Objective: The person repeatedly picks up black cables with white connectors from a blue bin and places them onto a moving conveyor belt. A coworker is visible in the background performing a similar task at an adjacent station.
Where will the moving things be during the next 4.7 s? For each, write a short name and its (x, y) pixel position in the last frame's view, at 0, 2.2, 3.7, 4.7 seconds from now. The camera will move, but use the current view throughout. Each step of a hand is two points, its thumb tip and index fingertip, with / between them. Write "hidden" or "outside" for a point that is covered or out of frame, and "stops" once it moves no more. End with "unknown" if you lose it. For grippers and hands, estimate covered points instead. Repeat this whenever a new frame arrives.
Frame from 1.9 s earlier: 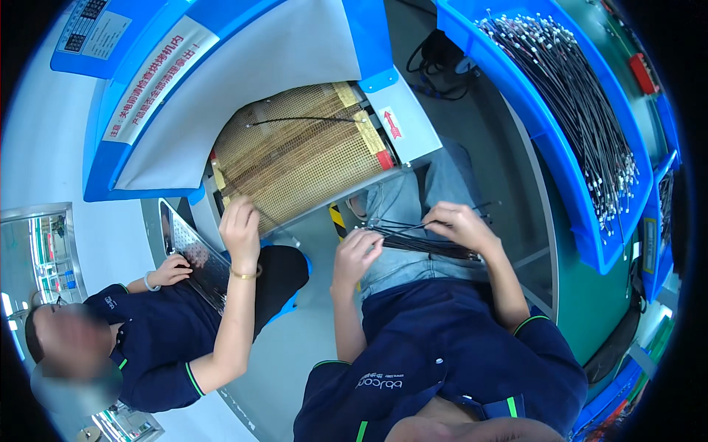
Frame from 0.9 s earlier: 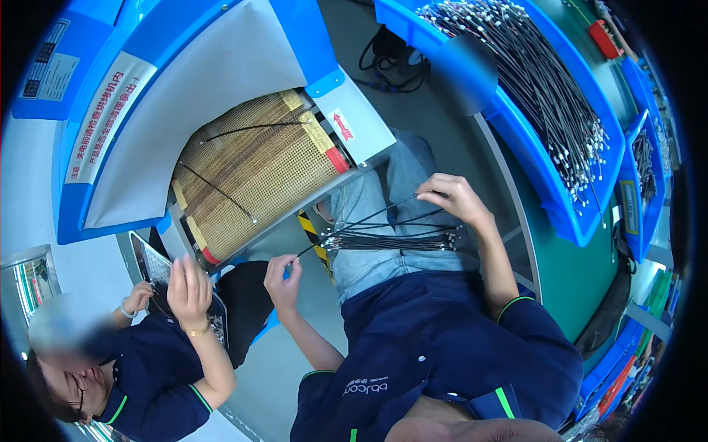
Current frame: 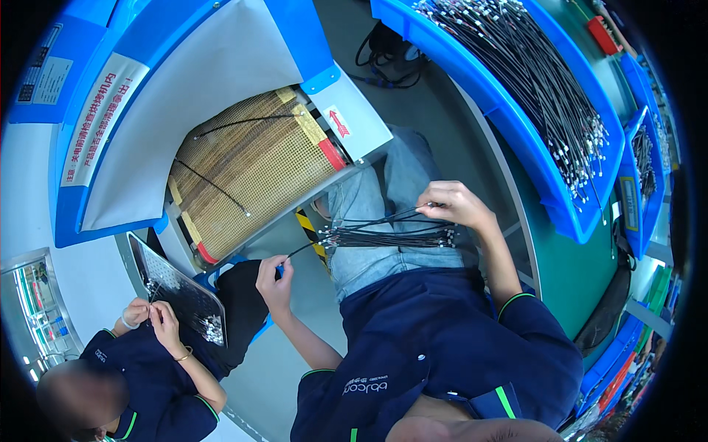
black cable with white connectors: (364, 224) (260, 140) stops
black cable with white connectors: hidden hidden (386, 213) (419, 207)
left hand: (286, 260)/(283, 258) (337, 236)/(336, 226) (319, 249)/(319, 242) (372, 245)/(367, 239)
right hand: (420, 212)/(422, 206) (399, 229)/(398, 223) (425, 205)/(419, 197) (380, 241)/(379, 234)

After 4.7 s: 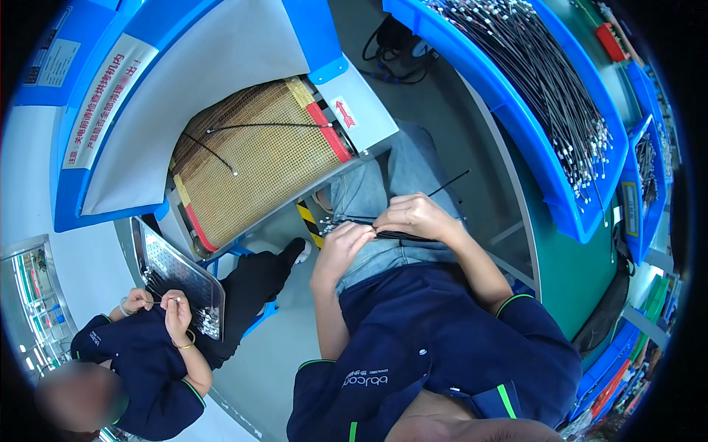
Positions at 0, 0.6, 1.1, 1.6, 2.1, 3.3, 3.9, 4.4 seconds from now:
black cable with white connectors: (421, 200) (425, 201) (421, 201) (392, 196) (367, 192) (375, 190) (367, 204) (366, 205)
left hand: (373, 236)/(369, 230) (369, 229)/(364, 222) (364, 227)/(362, 223) (324, 228)/(321, 226) (294, 239)/(290, 236) (292, 239)/(289, 236) (290, 242)/(287, 239) (287, 243)/(283, 240)
right hand: (382, 232)/(381, 226) (380, 226)/(381, 220) (385, 222)/(385, 215) (407, 199)/(407, 192) (427, 186)/(426, 177) (427, 187)/(428, 181) (426, 196)/(427, 192) (423, 200)/(426, 195)

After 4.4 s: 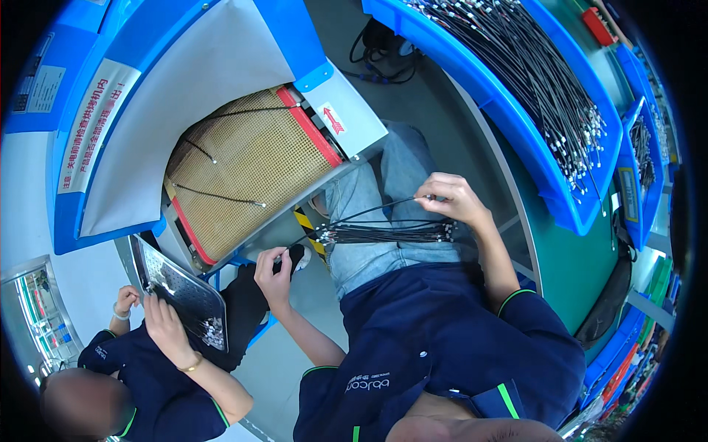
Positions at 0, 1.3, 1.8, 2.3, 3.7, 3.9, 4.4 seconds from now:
black cable with white connectors: (358, 213) (248, 158) (251, 149) stops
black cable with white connectors: hidden hidden hidden hidden (386, 203) (385, 207) (421, 196)
left hand: (285, 252)/(281, 250) (220, 173)/(216, 168) (258, 210)/(252, 201) (327, 232)/(324, 219) (347, 229)/(339, 219) (330, 229)/(325, 222) (366, 224)/(366, 217)
right hand: (418, 202)/(421, 197) (331, 159)/(333, 151) (391, 214)/(390, 206) (398, 224)/(398, 218) (408, 206)/(397, 199) (406, 209)/(397, 200) (392, 218)/(386, 209)

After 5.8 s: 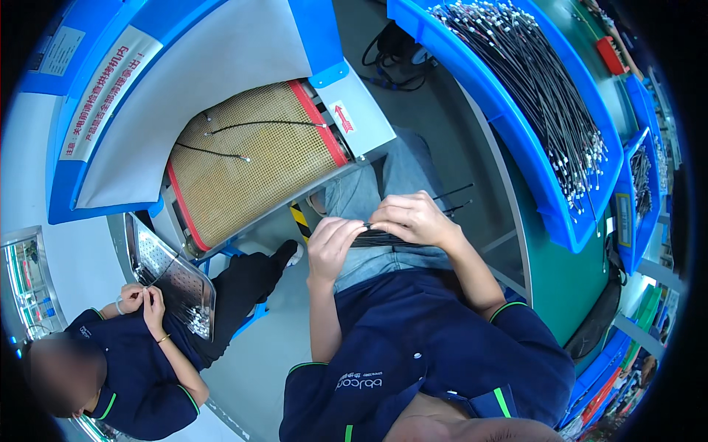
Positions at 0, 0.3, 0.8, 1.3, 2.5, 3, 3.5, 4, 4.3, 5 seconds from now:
black cable with white connectors: (423, 203) (423, 203) (423, 202) (425, 204) (384, 204) (350, 207) stops
left hand: (363, 227)/(359, 221) (364, 230)/(359, 224) (362, 227)/(359, 219) (362, 230)/(361, 224) (349, 215)/(339, 202) (308, 220)/(307, 211) (303, 222)/(303, 214) (302, 222)/(304, 215) (304, 223)/(306, 215) (308, 219)/(309, 212)
right hand: (378, 228)/(376, 220) (377, 229)/(374, 219) (375, 229)/(377, 220) (379, 227)/(380, 219) (395, 208)/(398, 204) (405, 206)/(406, 199) (407, 200)/(406, 191) (408, 203)/(410, 197) (410, 203)/(411, 196) (416, 204)/(418, 198)

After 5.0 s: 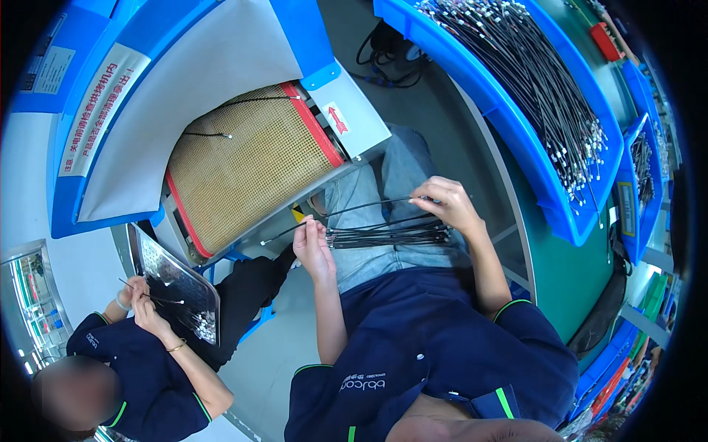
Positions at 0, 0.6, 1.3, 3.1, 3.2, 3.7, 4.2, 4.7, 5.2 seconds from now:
black cable with white connectors: (347, 210) (353, 208) (350, 209) (316, 199) (302, 185) (246, 144) (243, 140) (272, 123) (272, 123)
bundle of black cables: (387, 235) (387, 235) (387, 235) (387, 235) (387, 235) (376, 235) (372, 236) (378, 234) (385, 236)
left hand: (307, 222)/(308, 215) (310, 219)/(311, 212) (305, 220)/(307, 213) (348, 214)/(345, 203) (359, 222)/(356, 212) (368, 239)/(366, 227) (370, 240)/(368, 229) (340, 235)/(337, 224) (335, 236)/(331, 221)
right hand: (415, 202)/(416, 195) (415, 198)/(413, 186) (415, 200)/(416, 194) (380, 195)/(386, 190) (369, 186)/(375, 181) (302, 147)/(306, 146) (292, 145)/(296, 142) (377, 199)/(381, 196) (400, 222)/(399, 216)

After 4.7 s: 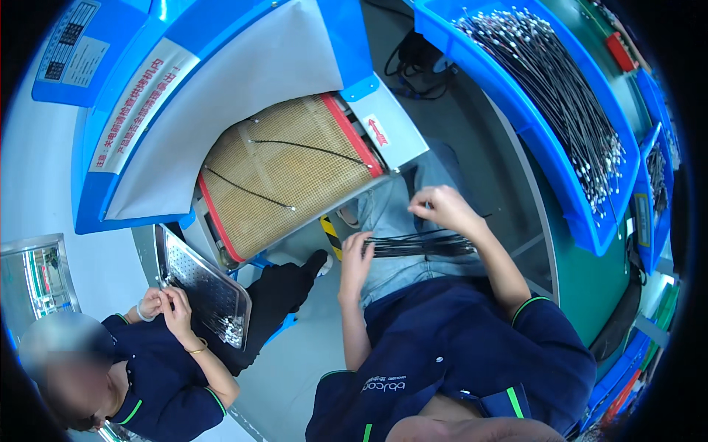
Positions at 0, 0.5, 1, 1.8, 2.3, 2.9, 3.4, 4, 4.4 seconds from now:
black cable with white connectors: hidden (432, 227) (426, 230) (426, 209) (429, 221) (428, 223) (435, 222) (454, 203) (450, 207)
bundle of black cables: (413, 244) (418, 247) (421, 244) (422, 241) (424, 240) stops
left hand: (373, 245)/(370, 234) (367, 246)/(364, 231) (379, 246)/(376, 234) (362, 246)/(363, 240) (374, 249)/(375, 245) (372, 246)/(373, 244) (396, 247)/(397, 243) (395, 235)/(395, 230) (405, 239)/(403, 234)
right hand: (412, 210)/(415, 208) (431, 233)/(430, 227) (432, 232)/(433, 227) (449, 216)/(448, 209) (454, 215)/(453, 208) (448, 221)/(446, 212) (447, 221)/(442, 215) (424, 228)/(418, 224) (418, 234)/(414, 228)

